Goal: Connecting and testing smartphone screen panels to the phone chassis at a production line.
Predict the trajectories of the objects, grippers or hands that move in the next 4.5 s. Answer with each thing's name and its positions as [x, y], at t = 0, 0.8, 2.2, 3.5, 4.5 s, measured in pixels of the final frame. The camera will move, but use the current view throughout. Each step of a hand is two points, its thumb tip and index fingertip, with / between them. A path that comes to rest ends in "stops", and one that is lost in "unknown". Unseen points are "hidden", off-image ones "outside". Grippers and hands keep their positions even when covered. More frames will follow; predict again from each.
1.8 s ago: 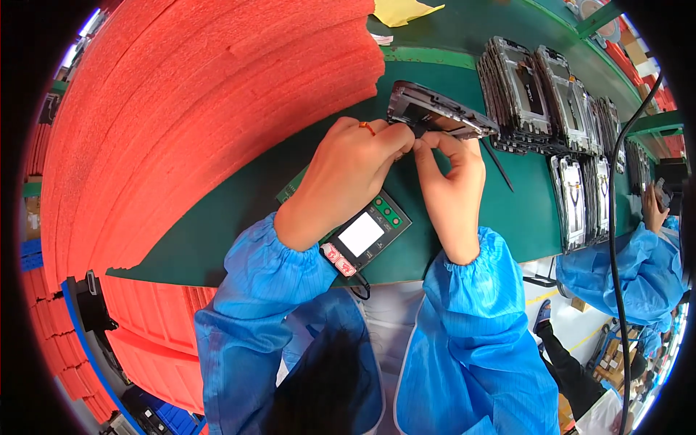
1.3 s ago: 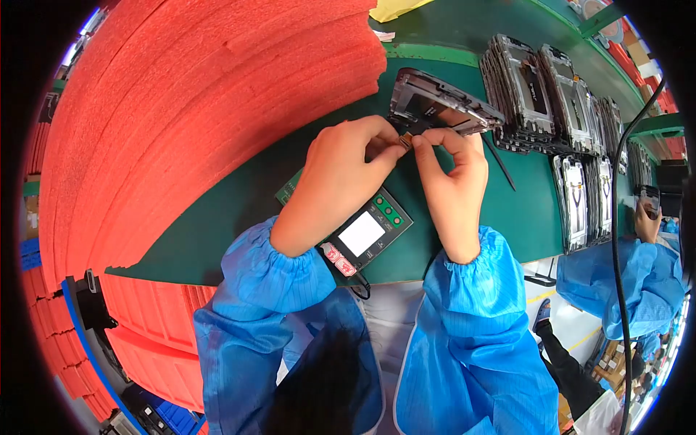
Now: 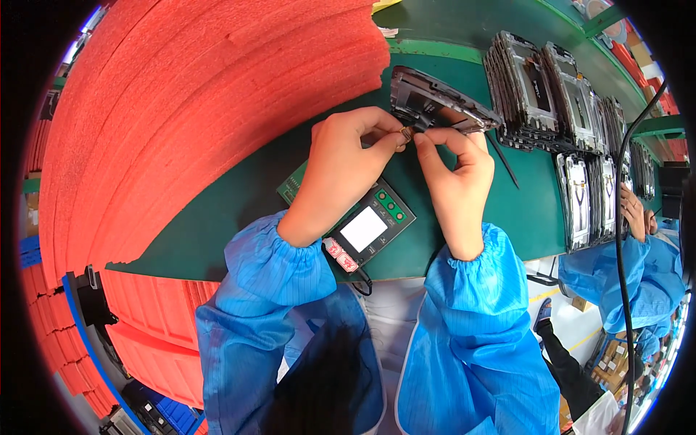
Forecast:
black smartphone screen panel: [442, 102] [433, 108] [437, 98] [436, 109] [419, 119]
orange tester flex cable: [403, 136] [404, 133] [403, 132] [396, 149] hidden
left hand: [397, 135]/[398, 131] [398, 134]/[398, 132] [400, 136]/[399, 131] [391, 134]/[388, 153] [384, 135]/[375, 143]
right hand: [422, 141]/[427, 133] [415, 143]/[422, 137] [418, 143]/[425, 136] [438, 142]/[426, 129] [412, 211]/[429, 158]

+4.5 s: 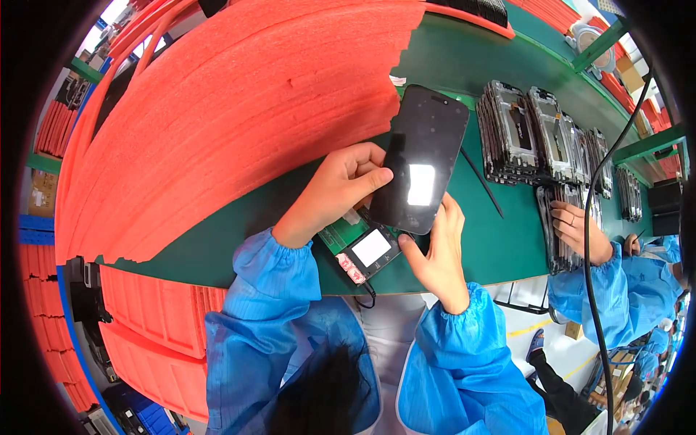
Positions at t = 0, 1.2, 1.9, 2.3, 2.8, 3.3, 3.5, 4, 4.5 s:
black smartphone screen panel: [420, 159] [419, 150] [404, 148] [414, 148] [414, 146] [406, 147] [421, 148] stops
left hand: [393, 171]/[384, 177] [389, 165]/[375, 174] [311, 175]/[320, 164] [308, 215]/[317, 203] [317, 242]/[325, 228] [352, 249]/[363, 233] [355, 252]/[366, 236] [343, 260]/[356, 240] [371, 248]/[384, 225]
right hand: [411, 237]/[427, 192] [436, 219]/[427, 214] [422, 207]/[414, 205] [430, 206]/[420, 205] [429, 205]/[421, 206] [429, 202]/[419, 200] [436, 201]/[425, 194] [433, 204]/[421, 198] [429, 202]/[416, 196]

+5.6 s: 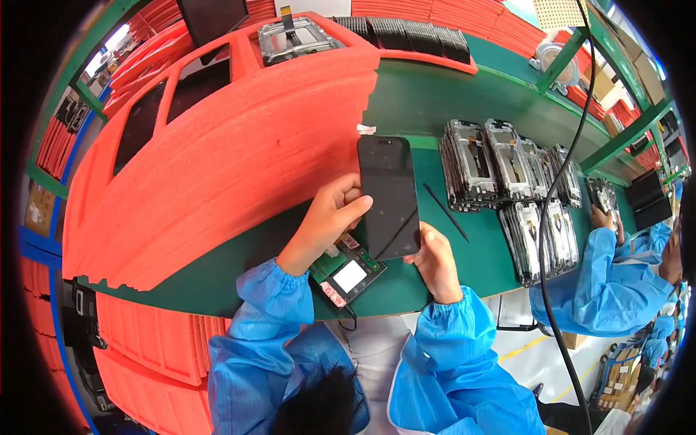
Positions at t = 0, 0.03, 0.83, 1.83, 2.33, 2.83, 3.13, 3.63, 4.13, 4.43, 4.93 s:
black smartphone screen panel: [388, 196] [395, 199] [421, 202] [411, 194] [403, 189] [357, 195] [401, 194] stops
left hand: [368, 198]/[374, 190] [371, 199]/[377, 189] [372, 220]/[378, 196] [383, 199]/[385, 192] [381, 191]/[388, 182] [347, 191]/[360, 172] [356, 201]/[353, 191] [372, 221]/[372, 217] [373, 227]/[373, 226] [375, 224]/[376, 226] [376, 215]/[372, 220]
right hand: [415, 235]/[400, 231] [413, 236]/[399, 231] [434, 239]/[430, 246] [402, 233]/[396, 227] [389, 212]/[391, 206] [374, 209]/[379, 206] [392, 208]/[395, 209] [389, 208]/[393, 209] [389, 213]/[391, 214] stops

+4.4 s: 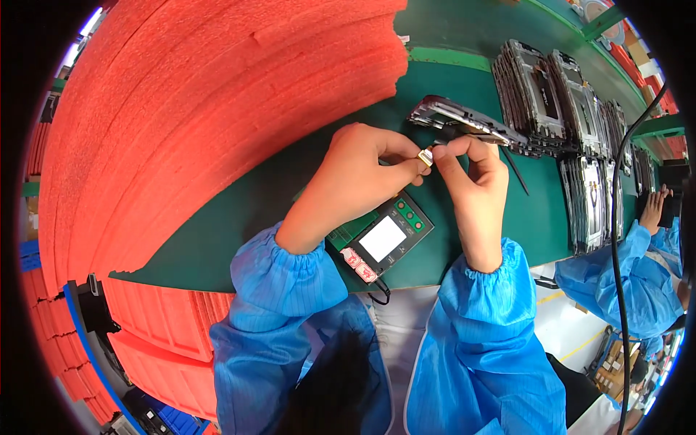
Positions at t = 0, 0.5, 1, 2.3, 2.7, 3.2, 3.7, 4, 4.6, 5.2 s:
black smartphone screen panel: [468, 123] [462, 124] [453, 118] [458, 113] [460, 112] [456, 117] [457, 115] stops
left hand: [419, 165]/[420, 166] [422, 151]/[414, 157] [419, 150]/[408, 153] [408, 153]/[416, 153] [412, 149]/[418, 146] [411, 148]/[418, 147] stops
right hand: [435, 153]/[442, 157] [436, 151]/[439, 152] [431, 148]/[434, 148] stops

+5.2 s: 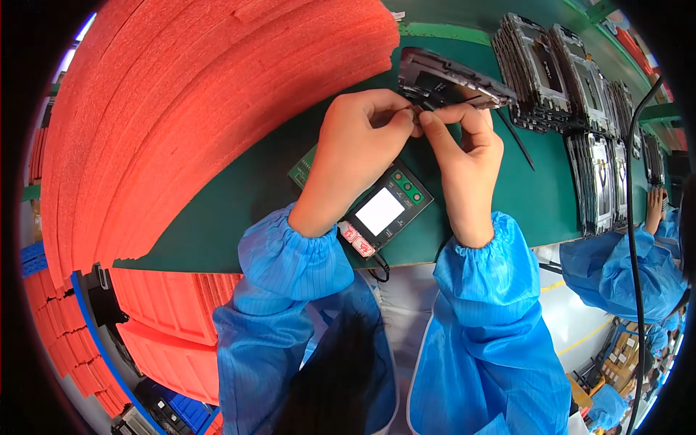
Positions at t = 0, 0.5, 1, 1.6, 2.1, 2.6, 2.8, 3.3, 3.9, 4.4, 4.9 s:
black smartphone screen panel: [452, 80] [448, 84] [444, 87] [455, 82] [446, 79] [443, 80] [444, 79] [440, 80] [440, 80] [433, 99] [415, 96]
orange tester flex cable: [414, 113] [412, 113] [411, 115] [412, 115] [409, 111] [407, 114] [408, 114] [405, 113] [408, 113] [375, 133] hidden
left hand: [405, 114]/[411, 117] [402, 114]/[410, 115] [404, 119]/[412, 119] [404, 123]/[412, 121] [403, 120]/[401, 124] [403, 119]/[411, 119] [403, 120]/[409, 122] [401, 120]/[407, 122] [401, 123]/[406, 124] [360, 51]/[372, 80] [383, 86]/[379, 115]
right hand: [426, 119]/[428, 119] [428, 118]/[430, 110] [425, 121]/[425, 111] [425, 117]/[427, 112] [420, 117]/[424, 112] [422, 117]/[424, 112] [421, 118]/[424, 112] [419, 117]/[422, 110] [419, 118]/[423, 112] [419, 127]/[421, 116] [436, 177]/[446, 144]

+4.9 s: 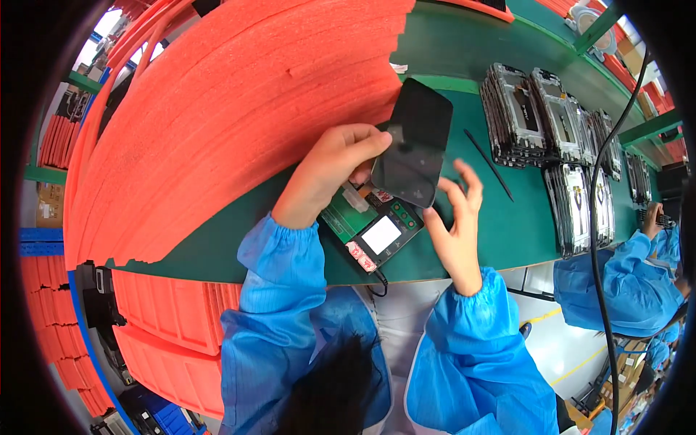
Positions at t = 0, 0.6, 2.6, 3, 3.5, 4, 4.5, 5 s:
black smartphone screen panel: [413, 141] [415, 132] [420, 147] [417, 146] [390, 150] [435, 147] [432, 148] [441, 147]
left hand: [389, 133]/[385, 156] [379, 148]/[380, 161] [390, 175]/[380, 185] [386, 175]/[376, 185] [360, 178]/[361, 174] [391, 172]/[392, 169] [405, 365]/[408, 360] [377, 347]/[381, 344]
right hand: [428, 208]/[437, 180] [429, 219]/[436, 183] [438, 199]/[431, 184] [436, 197]/[429, 184] [413, 199]/[413, 185] [447, 199]/[446, 189] [450, 197]/[441, 184] [459, 224]/[452, 204]

